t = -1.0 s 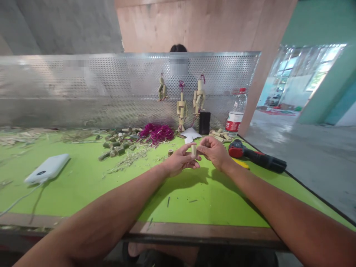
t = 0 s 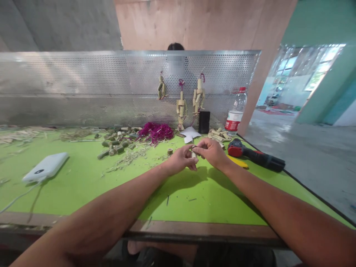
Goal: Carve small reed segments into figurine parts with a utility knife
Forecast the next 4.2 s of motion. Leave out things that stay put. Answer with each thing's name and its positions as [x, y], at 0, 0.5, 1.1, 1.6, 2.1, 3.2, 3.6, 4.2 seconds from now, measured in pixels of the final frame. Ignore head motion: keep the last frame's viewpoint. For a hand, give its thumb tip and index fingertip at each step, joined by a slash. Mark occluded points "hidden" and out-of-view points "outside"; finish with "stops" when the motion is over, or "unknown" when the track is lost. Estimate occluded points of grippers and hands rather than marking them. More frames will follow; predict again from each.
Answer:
long pale reed segment: [194, 154] [195, 153] [193, 152] [200, 157] [191, 153] hidden hidden hidden
short thick reed segment: [170, 152] [170, 152] [170, 152] [170, 152] hidden [169, 147] [177, 146] [181, 153]
yellow and black utility knife: [239, 162] [239, 162] [239, 162] [239, 162] [239, 162] [219, 152] [214, 149] [216, 152]
small dark brown sandpaper scrap: [195, 148] [196, 144] [192, 150] [205, 145] hidden hidden [170, 149] [170, 149]
left hand: [200, 160]/[199, 148] [199, 159]/[200, 149] [198, 157]/[198, 148] [202, 167]/[203, 151] [193, 160]/[194, 146] [172, 152]/[171, 149] [178, 146]/[178, 139] [186, 157]/[187, 153]
right hand: [192, 150]/[197, 151] [194, 147]/[200, 149] [193, 148]/[199, 150] [202, 141]/[206, 142] [193, 151]/[194, 153] [208, 147]/[208, 147] [210, 152]/[209, 149] [220, 155]/[214, 152]

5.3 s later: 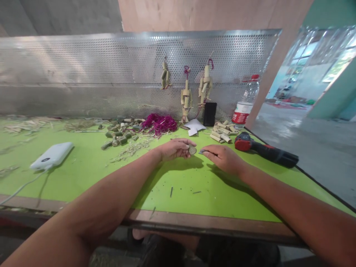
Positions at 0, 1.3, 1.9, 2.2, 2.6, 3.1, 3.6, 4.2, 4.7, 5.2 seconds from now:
short thick reed segment: [192, 150] [190, 153] [191, 156] stops
yellow and black utility knife: [205, 152] [213, 154] [205, 156] [204, 158] stops
left hand: [189, 148]/[196, 146] [190, 159]/[194, 154] [191, 158]/[198, 155] [192, 158]/[199, 157] [192, 159]/[200, 157] [192, 159]/[200, 157] [193, 159]/[200, 157] [194, 158]/[200, 157] [193, 158]/[200, 157] [191, 159]/[200, 156]
right hand: [204, 153]/[199, 153] [212, 160]/[217, 156] [205, 157]/[207, 161] [201, 160]/[207, 163] stops

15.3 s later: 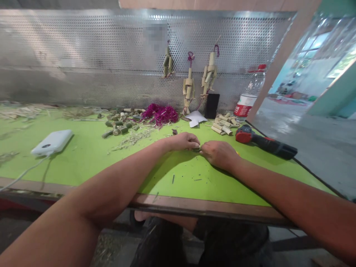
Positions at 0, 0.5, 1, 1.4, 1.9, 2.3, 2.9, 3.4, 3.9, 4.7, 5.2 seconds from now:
short thick reed segment: [197, 148] [197, 148] [198, 147] [199, 147] [199, 148] [199, 147] [198, 147] [193, 141] [195, 131] stops
yellow and black utility knife: [203, 149] [203, 149] [203, 149] [204, 149] [204, 150] [205, 149] [204, 149] [215, 139] [225, 131] [211, 136] [207, 140]
left hand: [199, 147]/[198, 147] [198, 147]/[198, 147] [198, 146]/[201, 147] [198, 146]/[200, 146] [199, 149]/[200, 147] [197, 147]/[199, 147] [198, 146]/[199, 147] [194, 142]/[194, 138] [196, 139]/[201, 130] [200, 138]/[195, 134] [196, 139]/[195, 138]
right hand: [202, 153]/[206, 154] [202, 152]/[206, 154] [202, 153]/[207, 153] [203, 152]/[208, 152] [203, 152]/[208, 154] [204, 150]/[210, 152] [203, 152]/[208, 153] [210, 140]/[213, 142] [218, 133]/[221, 136] [201, 137]/[202, 136] [199, 141]/[205, 143]

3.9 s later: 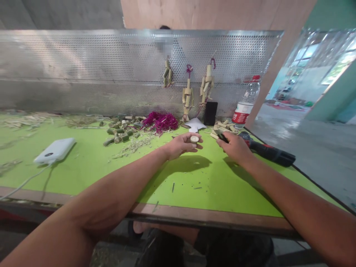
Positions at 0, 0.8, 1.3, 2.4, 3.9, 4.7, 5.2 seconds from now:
short thick reed segment: [194, 139] [194, 138] [195, 139] [199, 146] [196, 156] stops
yellow and black utility knife: [224, 138] [210, 143] [206, 147] [213, 144] [203, 156] [204, 154] [202, 158]
left hand: [195, 147]/[200, 138] [199, 145]/[194, 141] [195, 146]/[194, 145] [207, 152]/[203, 148] [198, 153]/[198, 157] [196, 155]/[199, 156] [197, 156]/[199, 159]
right hand: [217, 140]/[220, 143] [200, 145]/[201, 143] [199, 149]/[205, 151] [203, 146]/[206, 147] [200, 156]/[204, 160] [201, 156]/[205, 159] [198, 162]/[203, 163]

